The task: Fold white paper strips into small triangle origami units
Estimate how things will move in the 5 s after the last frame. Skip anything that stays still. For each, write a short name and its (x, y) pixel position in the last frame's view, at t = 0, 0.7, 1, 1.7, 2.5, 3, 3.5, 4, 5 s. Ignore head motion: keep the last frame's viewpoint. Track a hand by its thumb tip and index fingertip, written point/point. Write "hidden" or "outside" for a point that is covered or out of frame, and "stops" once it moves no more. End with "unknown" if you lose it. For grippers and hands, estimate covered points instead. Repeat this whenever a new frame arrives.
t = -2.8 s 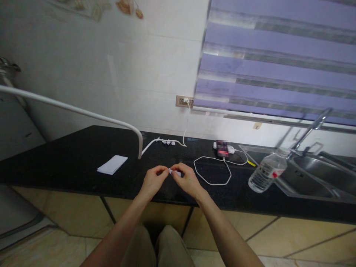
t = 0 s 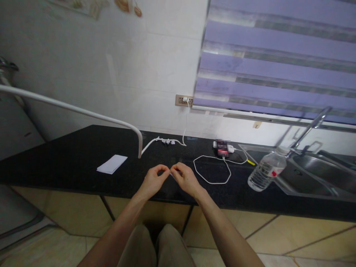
small folded white paper: (170, 172) (170, 172) (169, 172) (170, 171) (170, 172) (174, 164) (173, 164) (172, 163) (170, 166)
left hand: (169, 171)/(170, 171) (168, 171)/(171, 172) (168, 170)/(169, 171) (169, 169)/(170, 170) (168, 168)/(169, 171) (167, 163)/(168, 165) (167, 163)/(168, 165) (170, 167)/(170, 167) (174, 171)/(175, 168)
right hand: (174, 170)/(172, 174) (174, 170)/(171, 173) (173, 170)/(170, 173) (173, 170)/(171, 172) (173, 169)/(169, 171) (178, 160)/(174, 161) (179, 162)/(175, 162) (177, 165)/(178, 163) (175, 167)/(173, 164)

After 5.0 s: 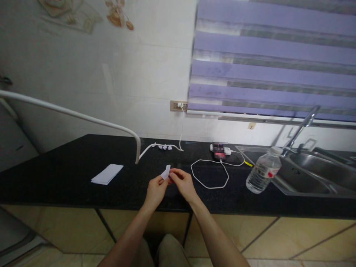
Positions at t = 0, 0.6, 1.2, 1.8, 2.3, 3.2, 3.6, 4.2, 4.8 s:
small folded white paper: (166, 173) (167, 174) (163, 173) (167, 176) (170, 181) (171, 183) (170, 178) stops
left hand: (171, 178)/(172, 175) (171, 177)/(173, 180) (168, 176)/(170, 177) (173, 181)/(175, 180) (168, 176)/(173, 176) (170, 184)/(173, 183) (170, 179)/(171, 176) stops
right hand: (171, 174)/(169, 171) (170, 174)/(170, 174) (169, 176)/(165, 173) (170, 175)/(169, 175) (173, 178)/(173, 179) (174, 181)/(172, 178) (173, 178)/(171, 176) stops

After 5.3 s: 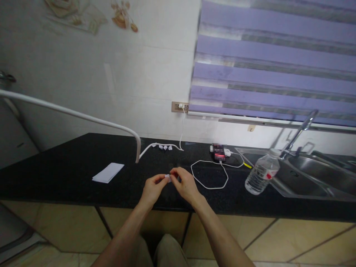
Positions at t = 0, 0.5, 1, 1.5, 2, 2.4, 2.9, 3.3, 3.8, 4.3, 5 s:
left hand: (169, 178)/(169, 176) (169, 177)/(170, 175) (168, 177)/(169, 176) (165, 177)/(168, 176) (166, 176)/(167, 173) (165, 177)/(166, 178) (162, 174)/(164, 176) (163, 174)/(165, 175) (163, 176)/(165, 178) (162, 174)/(164, 176) (164, 172)/(165, 175)
right hand: (173, 176)/(170, 175) (172, 178)/(168, 176) (173, 176)/(170, 175) (172, 175)/(170, 177) (168, 175)/(170, 177) (167, 176)/(169, 178) stops

